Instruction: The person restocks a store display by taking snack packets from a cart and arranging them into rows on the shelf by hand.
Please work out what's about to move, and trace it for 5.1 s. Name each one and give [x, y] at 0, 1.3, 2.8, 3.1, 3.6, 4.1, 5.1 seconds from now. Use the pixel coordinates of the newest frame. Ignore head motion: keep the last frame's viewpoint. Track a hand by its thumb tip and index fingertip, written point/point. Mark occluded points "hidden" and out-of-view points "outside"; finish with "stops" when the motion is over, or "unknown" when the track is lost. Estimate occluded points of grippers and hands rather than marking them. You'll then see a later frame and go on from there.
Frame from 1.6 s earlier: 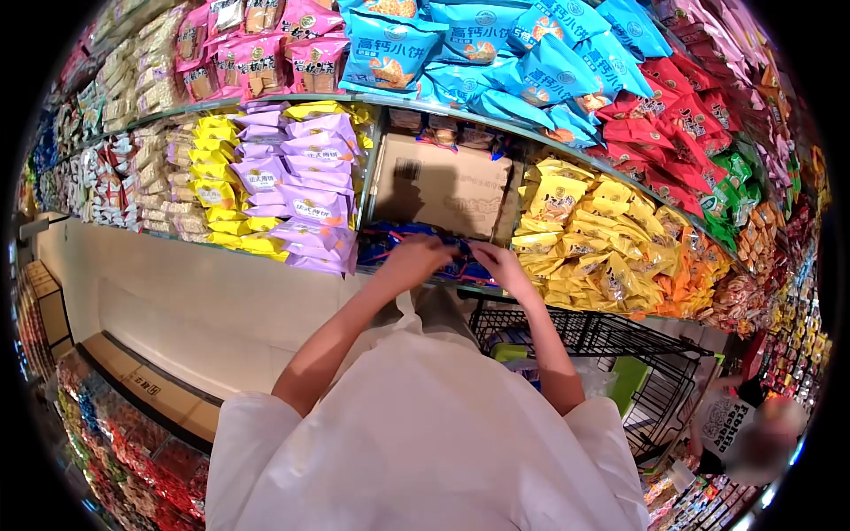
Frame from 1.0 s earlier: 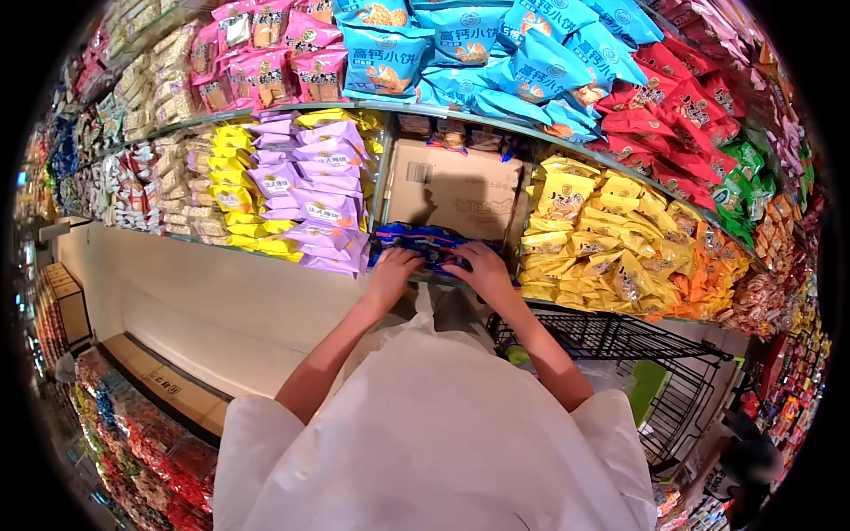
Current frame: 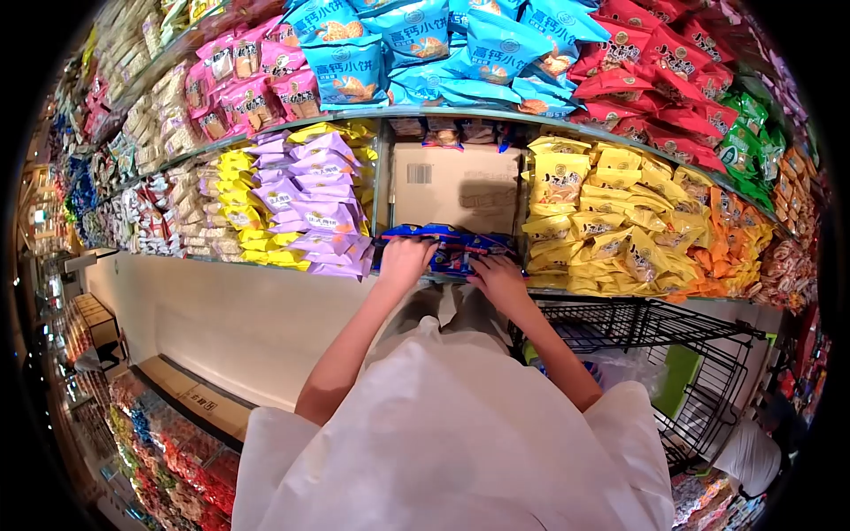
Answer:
blue snack packet: hidden hidden hidden hidden [562, 364] [564, 421] [411, 140]
bunch of blue snack packets: hidden [515, 327] [553, 397] [561, 400] [523, 401] [477, 422] [386, 334]
left hand: [432, 253]/[420, 255] [496, 315]/[506, 307] [573, 392]/[586, 376] [568, 393]/[567, 388] [519, 386]/[529, 385] [471, 417]/[509, 397] [357, 315]/[385, 307]
right hand: [470, 278]/[473, 260] [516, 374]/[516, 366] [599, 426]/[601, 430] [579, 419]/[576, 414] [578, 347]/[582, 339] [580, 416]/[581, 411] [416, 144]/[422, 140]

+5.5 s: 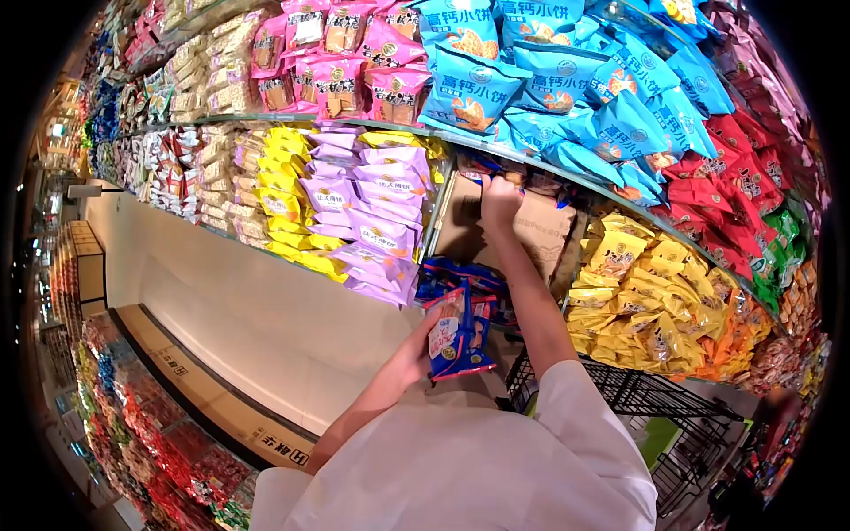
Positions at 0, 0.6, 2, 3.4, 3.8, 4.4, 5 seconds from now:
blue snack packet: [491, 170] [499, 193] [477, 215] [477, 172] [477, 172] hidden hidden
bunch of blue snack packets: [460, 332] [458, 327] [455, 347] [483, 321] [482, 321] [471, 287] [481, 222]
left hand: [433, 304]/[465, 309] [438, 300]/[465, 302] [439, 323]/[466, 324] [468, 298]/[466, 297] [457, 295]/[463, 290] [477, 282]/[467, 266] [476, 240]/[488, 217]
right hand: [486, 176]/[494, 189] [518, 191]/[521, 192] [474, 221]/[479, 222] [497, 319]/[499, 310] [501, 276]/[509, 264] [481, 190]/[495, 177] [513, 202]/[509, 213]

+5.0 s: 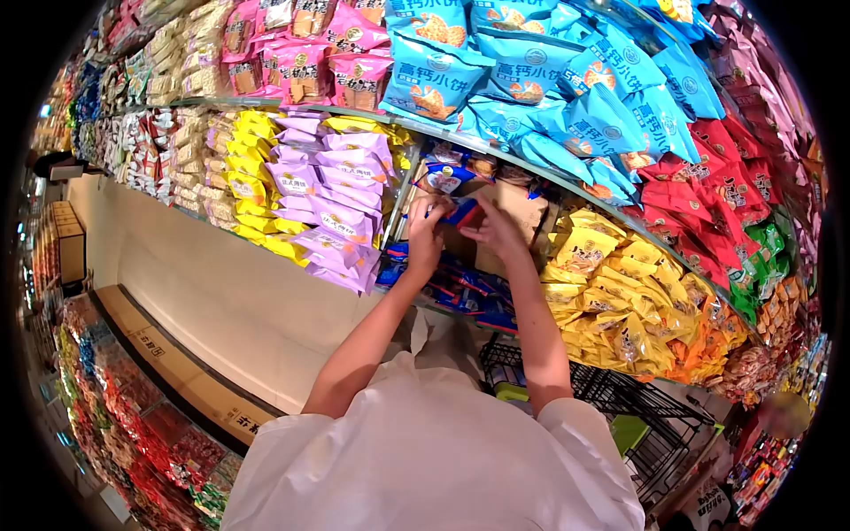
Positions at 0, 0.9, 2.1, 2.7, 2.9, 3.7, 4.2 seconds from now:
bunch of blue snack packets: [445, 211] [445, 200] [436, 185] [435, 183] [433, 180] [440, 181] [451, 175]
blue snack packet: hidden hidden hidden [522, 416] [544, 445] [508, 265] [445, 220]
clear plastic bag of snack packets: hidden hidden [545, 448] [521, 424] [555, 441] stops
left hand: [439, 229]/[452, 206] [453, 203]/[422, 183] [434, 176]/[436, 184] [427, 176]/[433, 186] [429, 176]/[414, 186] [430, 183]/[438, 192] [421, 204]/[444, 201]
right hand: [481, 191]/[477, 201] [460, 212]/[465, 210] [554, 467]/[554, 462] [527, 405]/[521, 409] [551, 451]/[547, 450] [504, 272]/[515, 264] [467, 241]/[437, 220]

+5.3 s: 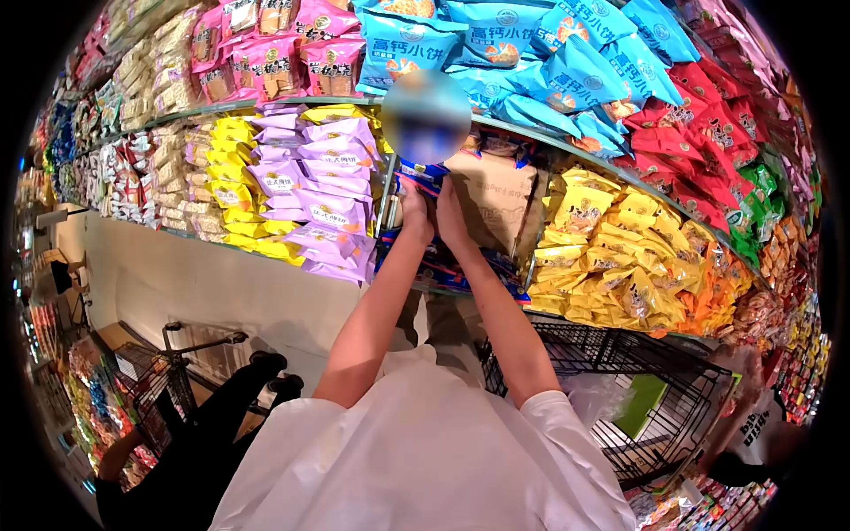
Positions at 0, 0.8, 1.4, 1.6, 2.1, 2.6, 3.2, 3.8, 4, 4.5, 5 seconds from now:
blue snack packet: [422, 175] [414, 173] [409, 162] [407, 159] [406, 156] [409, 156] [421, 173] stops
handful of blue snack packets: hidden hidden hidden [570, 391] [538, 375] [544, 375] [573, 398] [470, 218] [449, 217] [490, 225] [460, 218]
left hand: [401, 176]/[427, 172] [387, 163]/[417, 167] [398, 158]/[416, 165] [396, 156]/[416, 163] [396, 155]/[412, 163] [395, 157]/[415, 164] [417, 181]/[419, 181] [396, 196]/[416, 193] [396, 192]/[418, 191] [426, 198]/[432, 194] [399, 193]/[417, 190]
right hand: [432, 184]/[450, 173] [581, 365]/[585, 354] [554, 385]/[557, 398] [564, 390]/[570, 399] [536, 345]/[535, 345] [540, 347]/[536, 346] [554, 422]/[583, 397] [472, 240]/[476, 217] [469, 241]/[468, 229] [503, 221]/[501, 214] [456, 220]/[453, 207]

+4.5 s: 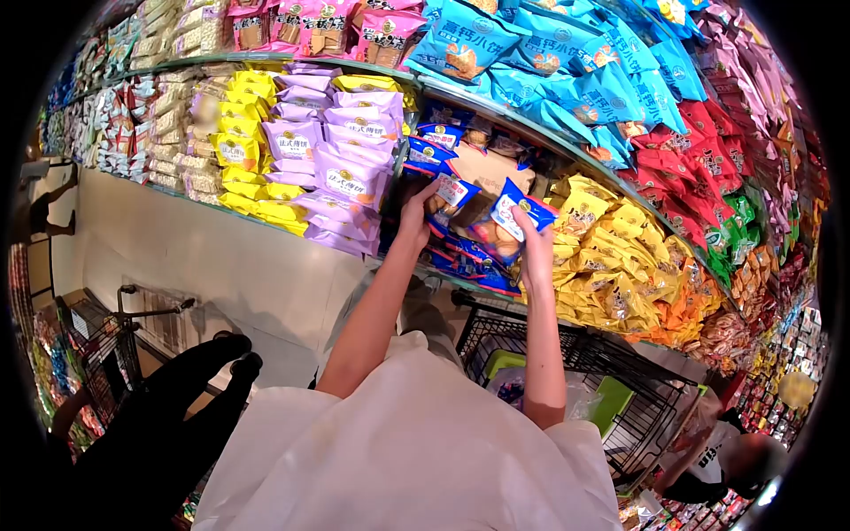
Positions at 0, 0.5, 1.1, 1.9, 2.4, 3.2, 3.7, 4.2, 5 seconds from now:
handful of blue snack packets: [498, 215] [466, 206] [449, 198] [415, 195] [419, 181] [418, 179] [423, 172] [412, 177] [411, 194]
left hand: [437, 183]/[441, 181] [409, 175]/[424, 176] [419, 182]/[421, 187] [414, 247]/[416, 240] [421, 196]/[411, 193] [417, 216]/[428, 207] [437, 208]/[436, 187] [437, 222]/[447, 196] [525, 411]/[529, 406]
right hand: [516, 211]/[512, 206] [467, 206]/[463, 194] [451, 206]/[459, 190] [425, 216]/[434, 208] [424, 226]/[425, 204] [451, 182]/[453, 173] [449, 171]/[453, 163] [431, 143]/[453, 132] [531, 394]/[529, 392]

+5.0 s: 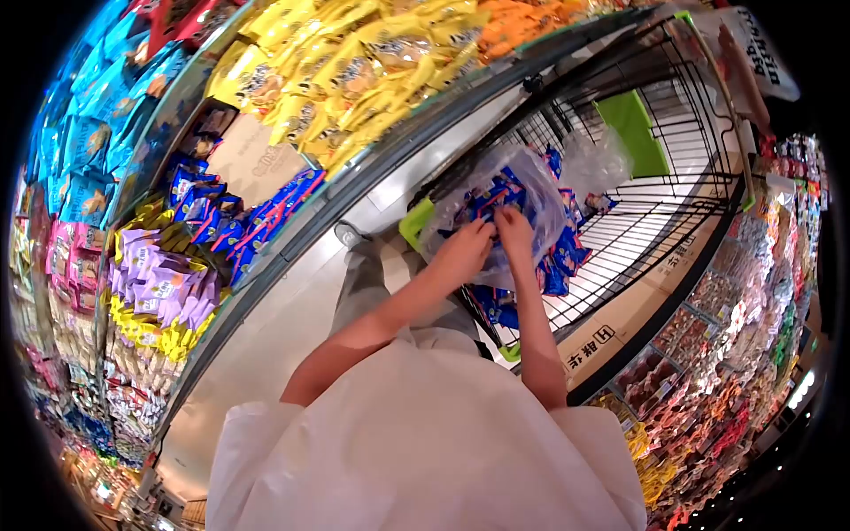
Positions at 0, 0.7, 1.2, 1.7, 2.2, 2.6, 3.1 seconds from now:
blue snack packet: hidden [477, 213] [471, 229] [458, 252] [461, 260] [394, 261] [248, 269]
blue snack packet: hidden hidden [487, 190] [479, 193] [510, 249] [431, 224] [226, 225]
left hand: [491, 243]/[491, 233] [508, 205]/[480, 193] [477, 220]/[475, 223] [439, 223]/[465, 241] [449, 233]/[475, 244] [358, 236]/[397, 244] [219, 266]/[239, 253]
right hand: [497, 214]/[498, 212] [511, 198]/[513, 197] [486, 188]/[478, 196] [460, 198]/[467, 193] [523, 249]/[528, 242] [455, 250]/[452, 235] [237, 233]/[237, 219]

